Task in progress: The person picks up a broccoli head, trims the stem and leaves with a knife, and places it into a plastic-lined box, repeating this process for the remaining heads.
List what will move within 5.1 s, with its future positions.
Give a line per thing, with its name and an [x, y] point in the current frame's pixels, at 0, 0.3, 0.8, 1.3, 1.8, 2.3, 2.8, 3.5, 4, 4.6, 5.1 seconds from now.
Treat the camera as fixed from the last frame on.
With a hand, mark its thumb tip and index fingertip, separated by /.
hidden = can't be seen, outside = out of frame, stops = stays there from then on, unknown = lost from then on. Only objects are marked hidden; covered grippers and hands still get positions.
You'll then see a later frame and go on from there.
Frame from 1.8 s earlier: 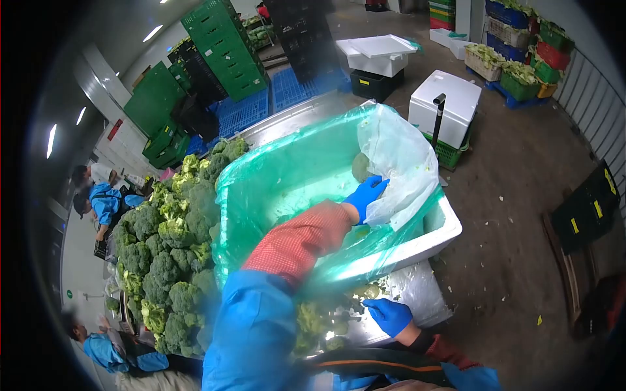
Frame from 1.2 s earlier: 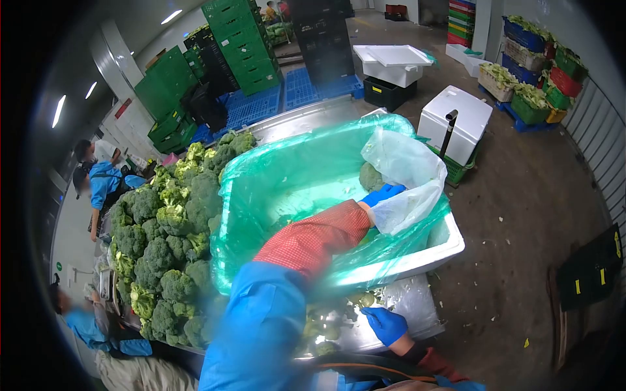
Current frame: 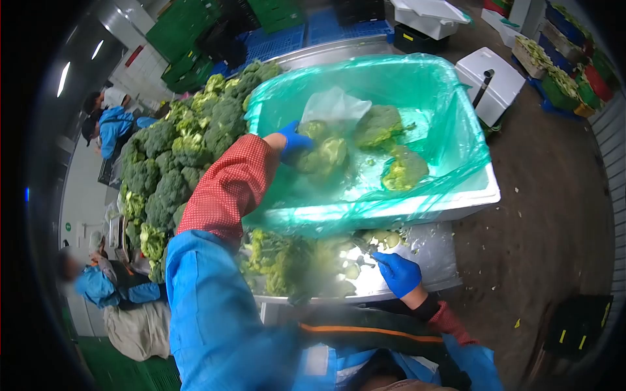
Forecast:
curved knife: [370, 255] [330, 267] [320, 281] [286, 260] [300, 266] [309, 253] [311, 257] [278, 263] [275, 270] [259, 275] [274, 242]
white packing sheet: [335, 108] [325, 146] stops
large broccoli head: [321, 152] [307, 168] [219, 161] [248, 266] [281, 256] [283, 257] [267, 263] [249, 260] [247, 261] [226, 269] [227, 273]
left hand: [317, 145]/[303, 118] [295, 171]/[286, 133] [188, 179]/[206, 167] [233, 270]/[240, 257] [276, 257]/[255, 242] [292, 265]/[259, 242] [257, 271]/[245, 242] [255, 276]/[232, 243] [248, 276]/[231, 243] [229, 282]/[212, 250] [229, 287]/[214, 253]
right hand: [382, 265]/[377, 256] [346, 277]/[340, 269] [333, 291]/[330, 281] [299, 287]/[293, 271] [305, 282]/[307, 275] [316, 277]/[318, 273] [314, 280]/[322, 282] [295, 275]/[300, 273] [286, 284]/[292, 280] [265, 282]/[272, 279] [283, 260]/[287, 262]

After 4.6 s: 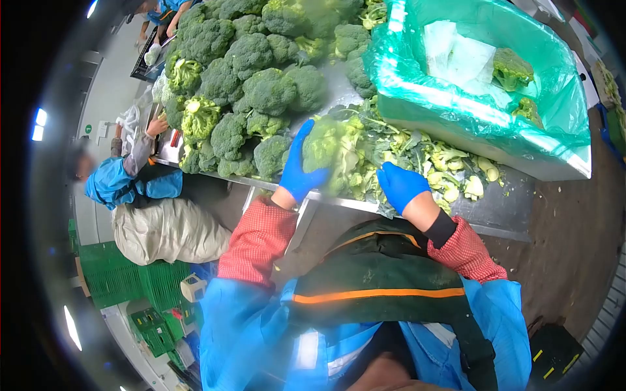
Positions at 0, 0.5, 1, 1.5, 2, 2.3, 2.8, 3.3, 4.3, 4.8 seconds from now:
curved knife: [373, 166] [386, 134] [355, 167] [384, 165] [388, 154] [390, 153] [373, 123] [364, 120] [386, 154] [390, 154]
large broccoli head: [329, 150] [328, 156] [328, 158] [350, 157] [354, 155] [346, 156] [327, 132] [337, 160] [357, 144] [350, 145]
left hand: [329, 169]/[312, 122] [327, 175]/[313, 128] [322, 155]/[320, 126] [361, 148]/[342, 122] [365, 146]/[349, 119] [350, 146]/[346, 117] [297, 144]/[302, 107] [312, 164]/[329, 138] [351, 156]/[335, 123] [338, 156]/[329, 128]
right hand: [381, 177]/[387, 176] [394, 158]/[395, 162] [385, 178]/[388, 175] [398, 173]/[402, 172] [399, 170]/[402, 168] [396, 181]/[396, 182] [362, 157]/[373, 132] [373, 155]/[369, 131] [396, 169]/[398, 176] [398, 172]/[400, 170]

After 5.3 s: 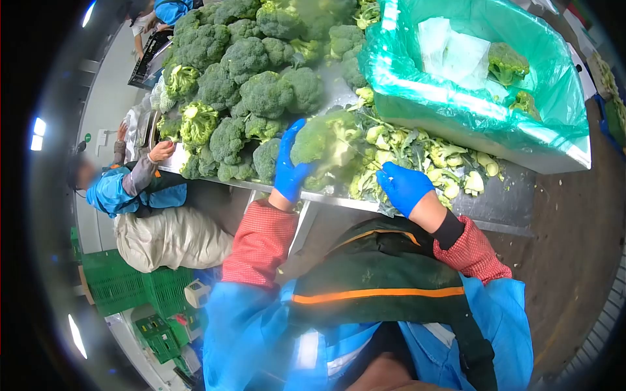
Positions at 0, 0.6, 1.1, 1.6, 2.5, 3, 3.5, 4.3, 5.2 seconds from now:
curved knife: [372, 168] [374, 162] [383, 146] [400, 164] [458, 182] [496, 183] [470, 182] [414, 163] [428, 163]
large broccoli head: [328, 147] [342, 151] [320, 147] [290, 47] hidden hidden hidden hidden hidden
leafy broccoli head: [508, 64] [508, 64] [508, 64] [508, 64] [508, 64] [507, 65] [514, 40] [363, 142] [391, 154]
left hand: [316, 162]/[304, 124] [343, 165]/[328, 129] [298, 156]/[301, 132] [260, 40]/[284, 35] [520, 69]/[516, 34] [513, 64]/[501, 44] [497, 24]/[495, 27] [353, 142]/[351, 133] [393, 167]/[363, 134]
right hand: [382, 180]/[386, 178] [383, 181]/[386, 182] [384, 177]/[377, 187] [403, 195]/[399, 194] [464, 194]/[459, 188] [497, 193]/[496, 194] [478, 201]/[474, 195] [421, 178]/[421, 168] [431, 175]/[433, 173]

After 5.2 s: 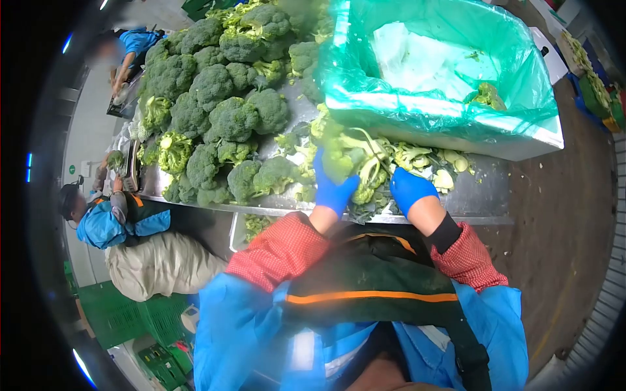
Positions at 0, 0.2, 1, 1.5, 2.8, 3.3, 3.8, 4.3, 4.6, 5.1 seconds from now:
curved knife: [388, 168] [384, 168] [367, 169] [333, 175] [307, 130] [310, 138] [309, 138] [313, 164] [314, 170] [329, 166]
leafy broccoli head: [352, 164] [356, 167] [296, 163] [295, 164] [284, 168] [274, 170] [288, 151] [281, 161] [275, 163] [265, 166]
left hand: [355, 177]/[325, 148] [354, 182]/[330, 153] [279, 180]/[285, 160] [294, 184]/[275, 138] [247, 173]/[269, 155] [291, 204]/[250, 157] [298, 170]/[263, 143] [274, 173]/[260, 144] [268, 175]/[256, 149] [252, 177]/[249, 157]
right hand: [392, 180]/[395, 178] [393, 170]/[396, 168] [371, 183]/[379, 181] [359, 190]/[369, 187] [305, 169]/[309, 155] [306, 152]/[303, 166] [313, 167]/[310, 169] [346, 175]/[346, 170] [340, 178]/[346, 174] [332, 173]/[329, 156]

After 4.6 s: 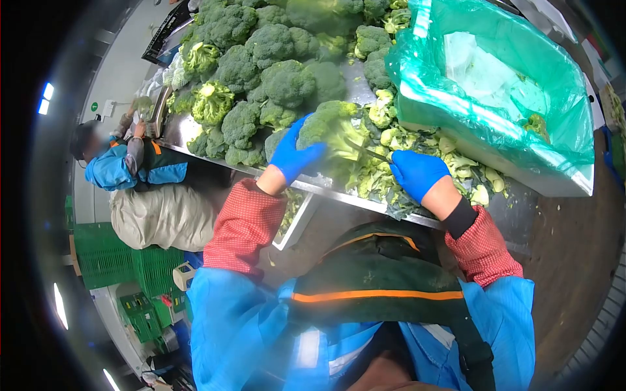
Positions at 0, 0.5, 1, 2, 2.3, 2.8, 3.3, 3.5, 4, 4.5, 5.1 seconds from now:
curved knife: [371, 153] [387, 153] [382, 145] [371, 155] [381, 156] [377, 147] [423, 165] [437, 173] [468, 191] [494, 179] [502, 196]
leafy broccoli head: [333, 136] [320, 136] [328, 145] [340, 140] [351, 141] [353, 139] [331, 139] [314, 126] [358, 138] [372, 146] [374, 147]
cut broccoli stem piece: hidden hidden hidden hidden hidden hidden [498, 184] [498, 184] [498, 184] [501, 184] [493, 225]
left hand: [323, 147]/[313, 117] [304, 145]/[302, 123] [307, 146]/[315, 134] [331, 135]/[319, 111] [343, 137]/[334, 108] [345, 135]/[336, 107] [300, 127]/[298, 108] [286, 117]/[287, 102] [325, 137]/[329, 125] [345, 131]/[354, 136] [361, 135]/[357, 132]
right hand: [396, 168]/[402, 165] [390, 160]/[390, 143] [369, 153]/[378, 118] [401, 170]/[399, 156] [410, 171]/[411, 162] [408, 161]/[411, 159] [426, 165]/[426, 158] [419, 188]/[418, 179] [470, 208]/[471, 197] [497, 195]/[507, 177] [503, 211]/[507, 204]

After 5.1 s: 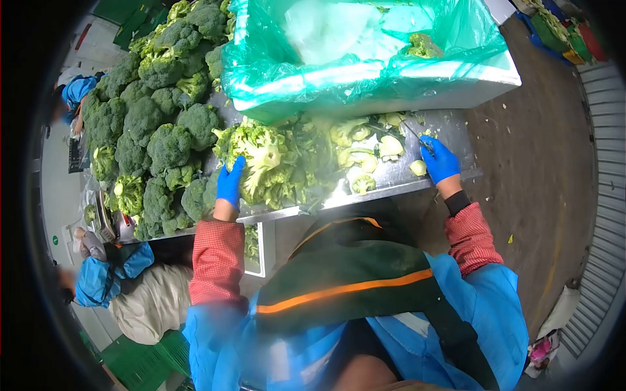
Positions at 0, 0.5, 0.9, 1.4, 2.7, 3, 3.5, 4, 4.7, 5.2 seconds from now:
curved knife: [415, 135] [407, 146] [399, 150] [229, 138] [255, 169] [238, 144] [227, 145] [236, 110] [281, 134] [217, 172]
leafy broccoli head: [259, 161] [266, 161] [241, 167] [245, 184] [262, 191] [261, 194] [262, 193] [254, 190] [168, 250] [130, 243]
cut broccoli stem piece: [419, 168] [417, 168] [411, 170] [247, 190] [257, 188] [257, 184] [250, 181] [225, 194] [150, 261] [119, 250]
left hand: [239, 159]/[240, 155] [235, 162]/[239, 159] [213, 176]/[232, 167] [221, 194]/[236, 181] [243, 199]/[251, 187] [240, 200]/[251, 188] [240, 199]/[254, 186] [226, 214]/[241, 195] [168, 271]/[165, 254] [133, 259]/[132, 248]
right hand: [422, 150]/[425, 139] [417, 171]/[426, 161] [410, 174]/[418, 165] [244, 182]/[247, 173] [257, 190]/[252, 172] [254, 182]/[254, 172] [245, 172]/[249, 169] [249, 148]/[240, 150] [293, 159]/[288, 168] [229, 192]/[232, 198]

